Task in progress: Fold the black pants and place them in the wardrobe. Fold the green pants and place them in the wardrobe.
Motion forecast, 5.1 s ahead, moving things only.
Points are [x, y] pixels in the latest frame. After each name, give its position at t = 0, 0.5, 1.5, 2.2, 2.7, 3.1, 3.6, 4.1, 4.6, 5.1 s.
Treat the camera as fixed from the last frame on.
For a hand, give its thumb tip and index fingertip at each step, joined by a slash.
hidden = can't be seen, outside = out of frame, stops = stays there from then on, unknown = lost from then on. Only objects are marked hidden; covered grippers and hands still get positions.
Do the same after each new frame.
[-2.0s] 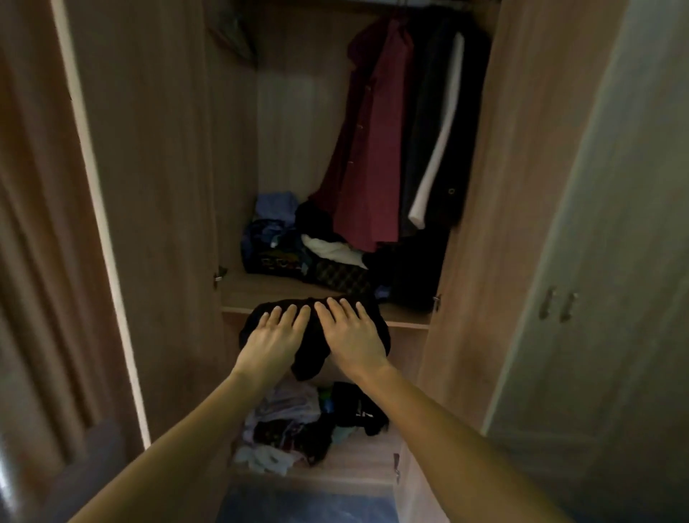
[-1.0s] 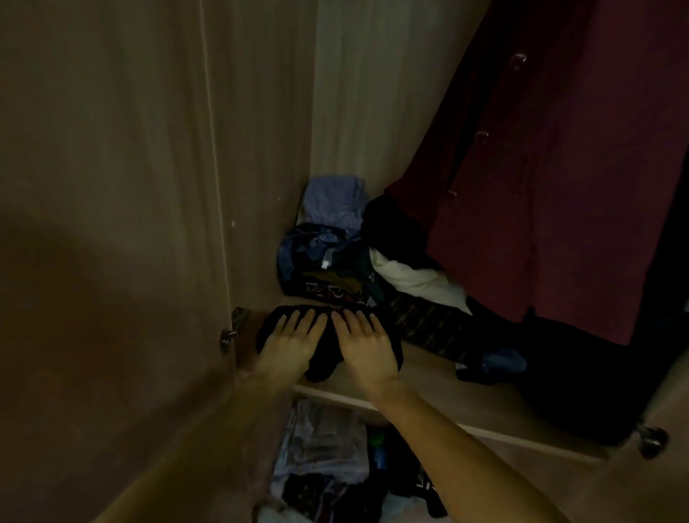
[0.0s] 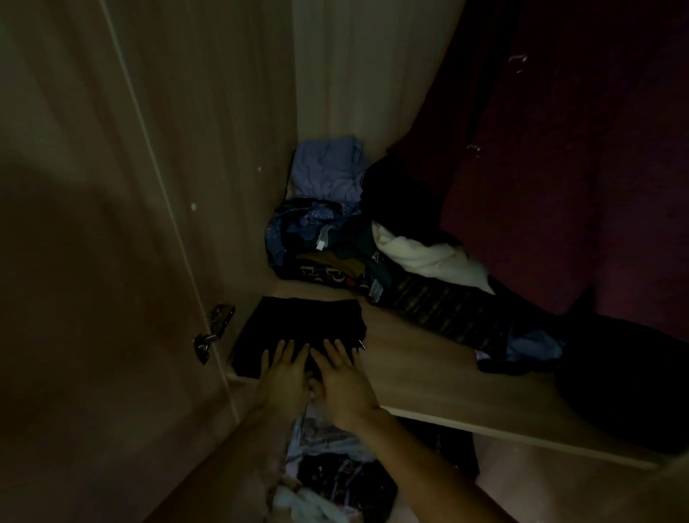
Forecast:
black pants: [301, 334] [319, 400] hidden hidden hidden hidden hidden hidden hidden hidden
left hand: [310, 371]/[306, 338] [380, 460]/[365, 406] unknown
right hand: [312, 372]/[313, 342] [419, 460]/[413, 414] unknown

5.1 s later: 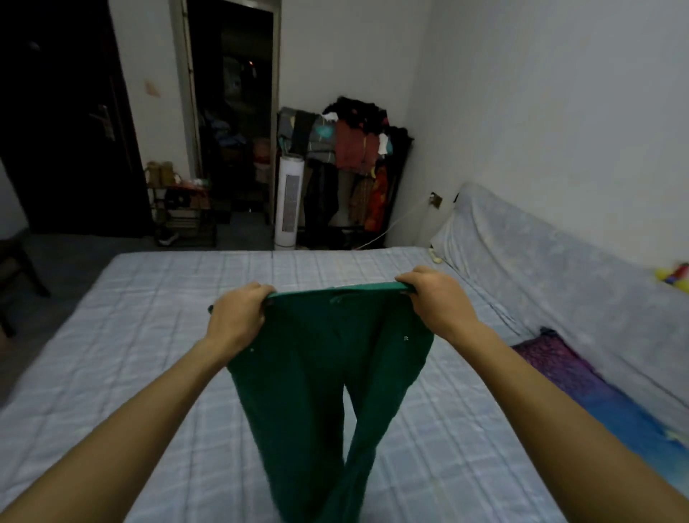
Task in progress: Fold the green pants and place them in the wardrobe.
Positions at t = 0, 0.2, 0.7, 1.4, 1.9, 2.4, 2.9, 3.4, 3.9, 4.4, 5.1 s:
green pants: [328, 372] [314, 408] [325, 481] [307, 397] [250, 401] [292, 403] [306, 404] [276, 384] [275, 277] [289, 473] outside
left hand: [263, 302]/[274, 292] [223, 302]/[230, 290] [198, 360]/[205, 353] [278, 330]/[248, 283] [242, 321]/[252, 307] [259, 336]/[279, 316] [251, 345]/[260, 329] [190, 332]/[213, 317] [197, 225]/[206, 201] outside outside
right hand: [407, 285]/[396, 273] [404, 284]/[393, 269] [407, 329]/[406, 324] [294, 278]/[289, 276] [271, 333]/[281, 319] [297, 347]/[284, 335] [330, 357]/[324, 349] [310, 339]/[307, 340] [340, 219]/[329, 207] outside/[350, 503] outside

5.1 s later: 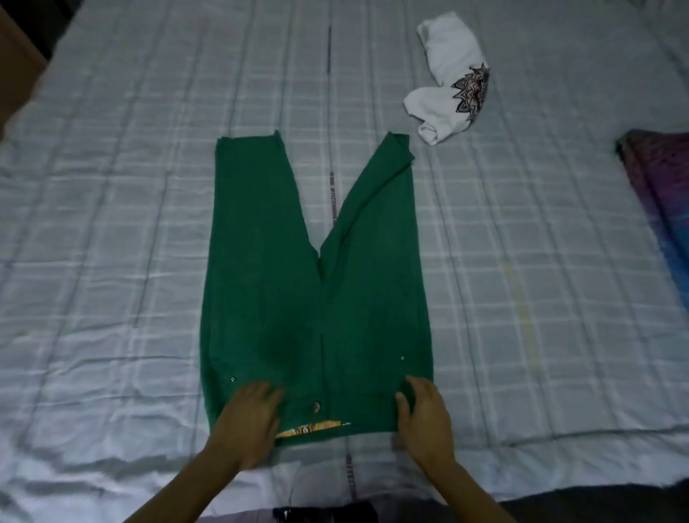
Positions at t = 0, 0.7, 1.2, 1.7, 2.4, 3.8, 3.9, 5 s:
green pants: [319, 302] [319, 282] [326, 273] [320, 284] [295, 299] [295, 299] [295, 299] [277, 259]
left hand: [265, 435]/[276, 408] [345, 278]/[350, 259] [392, 182]/[387, 160] [333, 147]/[326, 139] [365, 285]/[368, 265] [228, 303]/[225, 288] [242, 278]/[240, 265] [217, 117]/[218, 121]
right hand: [400, 392]/[406, 379] [376, 333]/[384, 318] [369, 241]/[372, 239] [373, 223]/[377, 218] [389, 315]/[401, 302] [275, 308]/[279, 300] [289, 283]/[292, 274] [272, 133]/[274, 114]

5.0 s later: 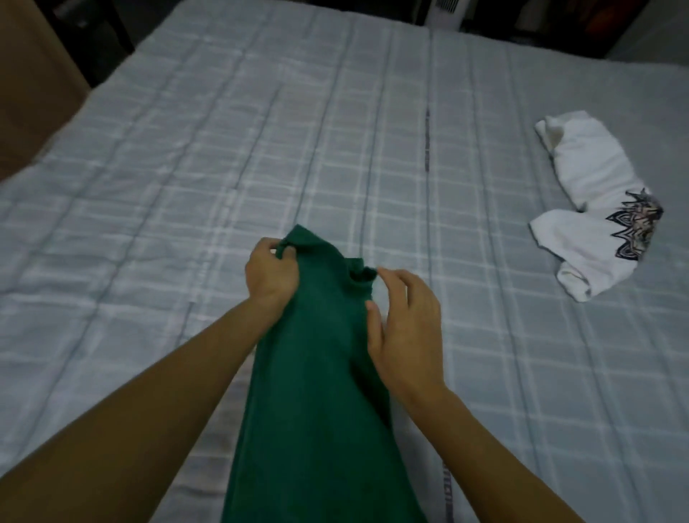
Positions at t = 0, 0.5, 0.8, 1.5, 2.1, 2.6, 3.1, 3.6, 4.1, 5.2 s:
green pants: [321, 421] [320, 460] [320, 460] [320, 460] [326, 474] [329, 448] [324, 417] outside [320, 451] [331, 450]
left hand: [285, 245]/[284, 246] [276, 280]/[264, 252] outside/[294, 496] outside outside outside outside outside outside outside
right hand: [375, 300]/[383, 269] [348, 366]/[356, 340] [306, 518]/[313, 470] outside outside outside outside outside outside outside

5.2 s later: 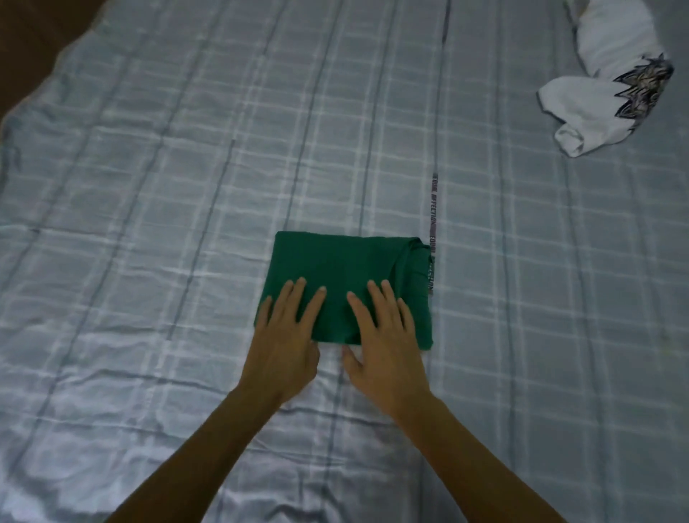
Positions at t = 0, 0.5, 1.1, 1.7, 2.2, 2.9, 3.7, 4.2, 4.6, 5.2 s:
green pants: [344, 286] [348, 278] outside hidden hidden hidden hidden hidden hidden hidden
left hand: [314, 342]/[316, 291] [310, 330]/[331, 281] outside unknown
right hand: [344, 346]/[353, 291] [362, 321]/[350, 265] [32, 328]/outside unknown

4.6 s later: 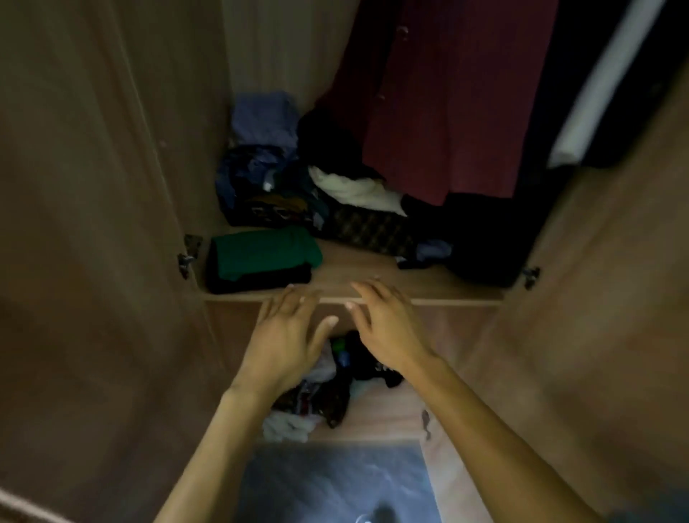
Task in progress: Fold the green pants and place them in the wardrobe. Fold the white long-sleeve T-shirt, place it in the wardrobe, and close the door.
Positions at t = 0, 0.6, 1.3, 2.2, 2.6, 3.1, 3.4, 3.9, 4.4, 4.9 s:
left hand: [333, 317]/[318, 293] outside/[564, 519] unknown
right hand: [352, 301]/[355, 289] outside unknown

